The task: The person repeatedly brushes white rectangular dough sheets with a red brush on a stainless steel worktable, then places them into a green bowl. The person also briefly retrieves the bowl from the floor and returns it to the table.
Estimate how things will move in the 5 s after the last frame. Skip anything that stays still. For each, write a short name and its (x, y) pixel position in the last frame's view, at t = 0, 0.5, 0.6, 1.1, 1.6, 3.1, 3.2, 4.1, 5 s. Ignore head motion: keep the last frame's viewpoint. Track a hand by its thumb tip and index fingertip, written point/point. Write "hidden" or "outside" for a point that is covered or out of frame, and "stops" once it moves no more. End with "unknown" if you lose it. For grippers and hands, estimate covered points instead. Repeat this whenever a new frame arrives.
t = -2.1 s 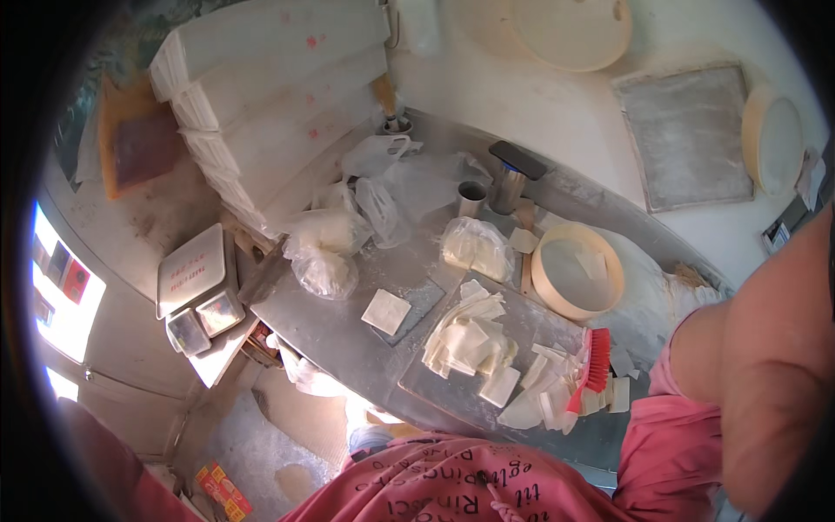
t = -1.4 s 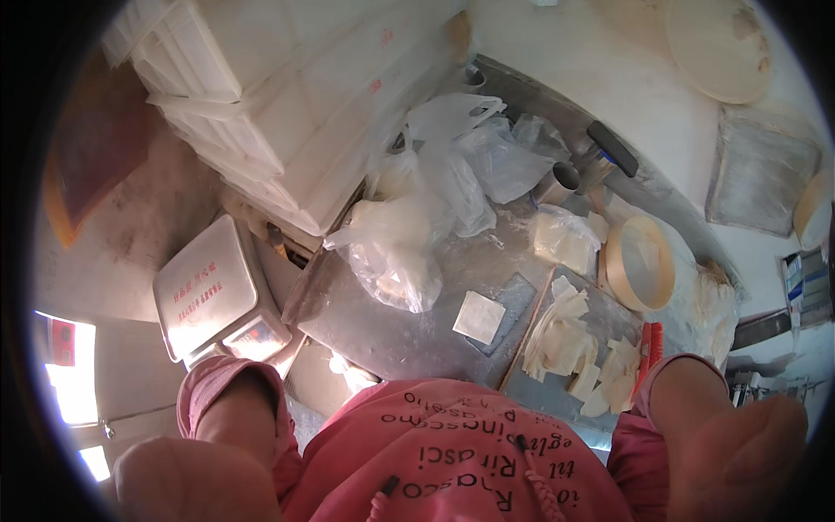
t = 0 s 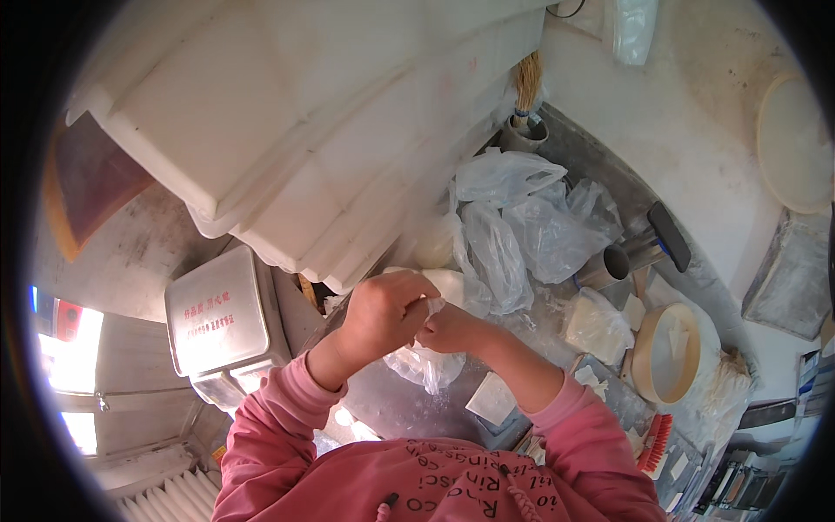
clear plastic bag of dough sheets: (424, 363) (421, 348) (421, 348) (412, 341) (374, 322) (381, 345) stops
red hand brush: (656, 441) (656, 441) (656, 441) (656, 441) (656, 441) (652, 443) (646, 433) (622, 422) (631, 486)
stack of square dough sheets: (492, 398) (492, 398) (492, 398) (492, 398) (492, 398) (477, 383) (471, 377) (639, 468) (663, 489)
left hand: (426, 304)/(434, 300) (419, 303)/(423, 291) (417, 297)/(421, 293) (355, 292)/(360, 293) (360, 339)/(349, 321) (479, 368)/(484, 345) (468, 364)/(470, 339) (624, 454)/(629, 444) (649, 481)/(654, 477)
right hand: (406, 336)/(405, 328) (438, 309)/(426, 305) (441, 304)/(426, 298) (459, 350)/(460, 331) (391, 350)/(385, 335) (590, 474)/(603, 463) (618, 477)/(634, 473) (617, 479)/(623, 472) (653, 521)/outside

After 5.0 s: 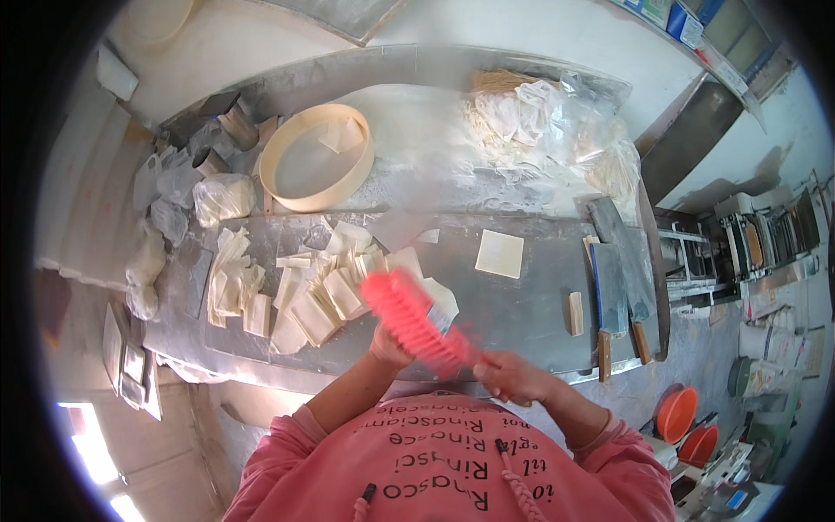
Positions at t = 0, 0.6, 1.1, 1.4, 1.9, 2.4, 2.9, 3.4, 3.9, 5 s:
red hand brush: (417, 324) (480, 318) (461, 328) (466, 328) (511, 308) (511, 319) (526, 310) (474, 325) (500, 319) (484, 325)
stack of square dough sheets: (437, 303) (452, 288) (459, 297) (458, 296) (457, 303) (453, 311) (458, 304) (439, 316) (440, 320) (409, 336)
left hand: (409, 301)/(428, 293) (442, 287)/(456, 277) (429, 362)/(441, 336) (427, 362)/(438, 338) (430, 327)/(434, 320) (424, 334)/(427, 328) (426, 296)/(426, 301) (419, 350)/(425, 334) (397, 351)/(400, 345) (395, 330)/(392, 318)
right hand: (479, 369)/(477, 380) (516, 369)/(517, 378) (499, 371)/(507, 373) (508, 359)/(518, 363) (531, 358)/(533, 372) (527, 366)/(528, 380) (539, 359)/(541, 373) (499, 361)/(502, 367) (519, 362)/(525, 374) (506, 371)/(514, 382)

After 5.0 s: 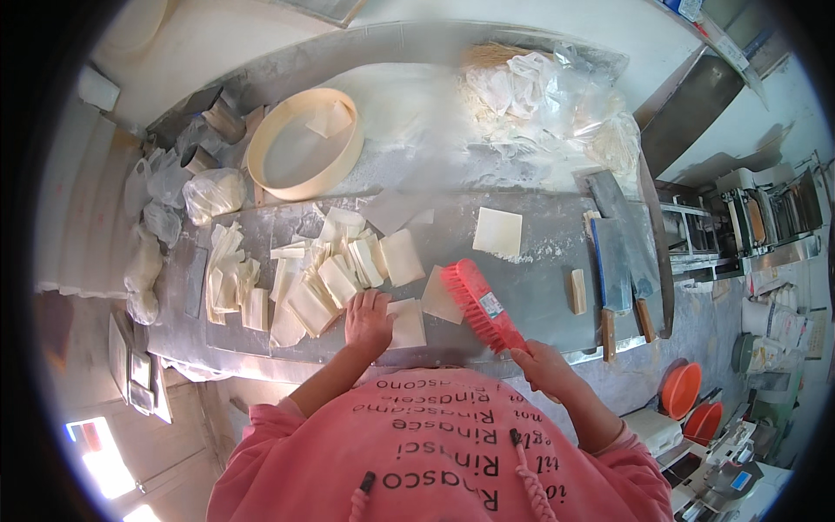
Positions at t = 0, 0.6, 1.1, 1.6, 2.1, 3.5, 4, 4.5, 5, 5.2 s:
red hand brush: (484, 307) (491, 308) (492, 309) (507, 289) (487, 302) (463, 325) (529, 309) (548, 250) (554, 265) (499, 282)
stack of square dough sheets: (407, 322) (412, 323) (418, 330) (458, 297) (422, 320) (467, 288) (477, 292) stops
stack of square dough sheets: (497, 232) (497, 232) (497, 232) (497, 232) (497, 232) (497, 232) (497, 232) (498, 232) (503, 227) (499, 207)
left hand: (395, 315)/(391, 303) (393, 312)/(387, 306) (393, 313)/(390, 308) (441, 335)/(444, 314) (396, 321)/(388, 314) (433, 335)/(439, 313) (471, 234)/(458, 234) (473, 235)/(459, 225) (481, 225)/(472, 222) (488, 198)/(479, 193)
right hand: (509, 353)/(517, 363) (515, 350)/(524, 360) (518, 351)/(524, 361) (529, 343)/(531, 353) (518, 345)/(525, 356) (496, 368)/(498, 367) (546, 359)/(546, 373) (551, 291)/(545, 298) (557, 309)/(552, 318) (525, 334)/(519, 343)

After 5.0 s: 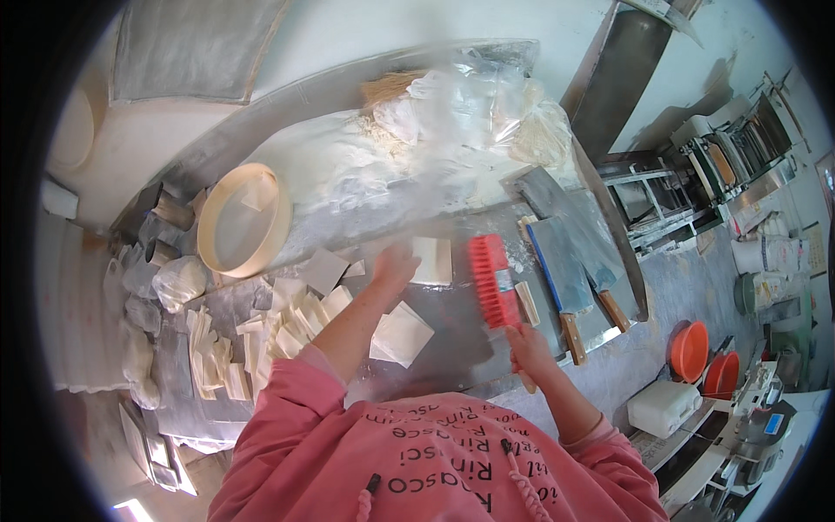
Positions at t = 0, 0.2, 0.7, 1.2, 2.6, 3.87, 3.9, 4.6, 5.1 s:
red hand brush: (496, 283) (441, 315) (492, 281) (519, 270) (508, 306) (490, 294) (488, 295) (486, 279) (503, 290)
stack of square dough sheets: (431, 261) (417, 245) (431, 279) (446, 274) (454, 309) stops
left hand: (417, 261)/(408, 260) (413, 234)/(404, 231) (425, 274)/(428, 273) (434, 295)/(441, 281) (442, 290)/(442, 288) (430, 350)/(431, 342) (431, 349)/(432, 342) (433, 357)/(437, 332) (438, 285)/(438, 279)
right hand: (507, 328)/(507, 335) (476, 360)/(477, 369) (503, 324)/(501, 341) (529, 323)/(528, 338) (524, 353)/(526, 367) (514, 338)/(517, 346) (513, 339)/(517, 348) (512, 326)/(515, 329) (523, 337)/(526, 351)

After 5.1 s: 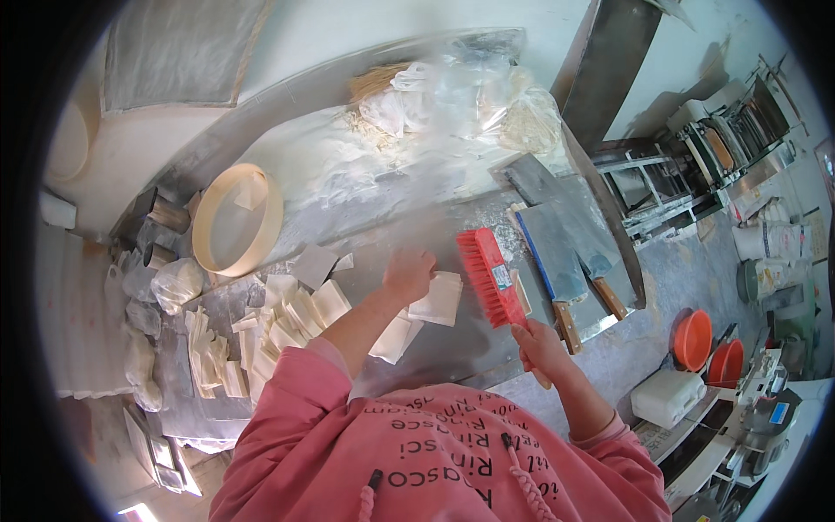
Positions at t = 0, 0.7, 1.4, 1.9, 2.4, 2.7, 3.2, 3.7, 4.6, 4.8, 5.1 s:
red hand brush: (493, 279) (438, 325) (466, 280) (477, 282) (446, 311) (490, 266) (500, 276) (469, 273) (482, 278) (420, 330) (449, 290)
left hand: (429, 276)/(429, 270) (418, 353)/(424, 336) (423, 346)/(426, 334) (393, 349)/(391, 339) (421, 343)/(423, 325) (430, 282)/(430, 278) (422, 302)/(426, 295) (417, 355)/(422, 335) (405, 292)/(401, 290) (385, 327)/(388, 326) (391, 339)/(386, 319)
right hand: (515, 326)/(519, 341) (489, 351)/(497, 350) (497, 325)/(505, 319) (504, 326)/(513, 335) (490, 342)/(496, 347) (514, 311)/(518, 326) (523, 327)/(529, 341) (493, 322)/(501, 321) (507, 329)/(510, 341) (460, 362)/(469, 367) (487, 331)/(496, 337)

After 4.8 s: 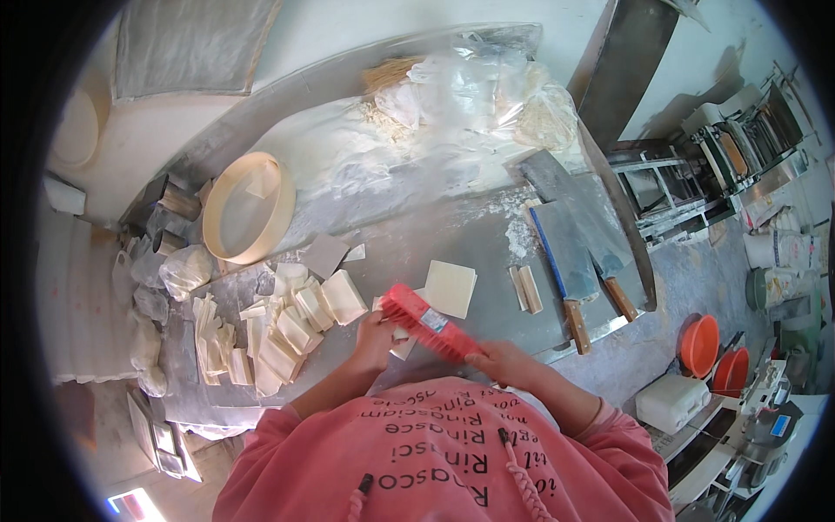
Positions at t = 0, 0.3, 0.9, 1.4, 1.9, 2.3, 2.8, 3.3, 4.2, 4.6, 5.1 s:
red hand brush: (429, 324) (461, 284) (493, 275) (474, 273) (491, 267) (481, 276) (486, 279) (509, 276) (456, 277) (464, 288) (476, 279)
left hand: (395, 319)/(397, 318) (400, 332)/(396, 311) (447, 308)/(450, 303) (415, 293)/(422, 285) (376, 321)/(373, 309) (441, 340)/(441, 312) (433, 319)/(431, 313) (452, 268)/(448, 264) (403, 360)/(402, 343) (424, 350)/(425, 328) (444, 329)/(449, 307)
right hand: (469, 357)/(477, 362) (497, 327)/(506, 333) (516, 319)/(520, 332) (506, 326)/(507, 339) (518, 314)/(523, 329) (510, 313)/(518, 316) (519, 312)/(527, 321) (531, 324)/(537, 336) (491, 323)/(499, 327) (501, 328)/(508, 339) (509, 314)/(517, 315)

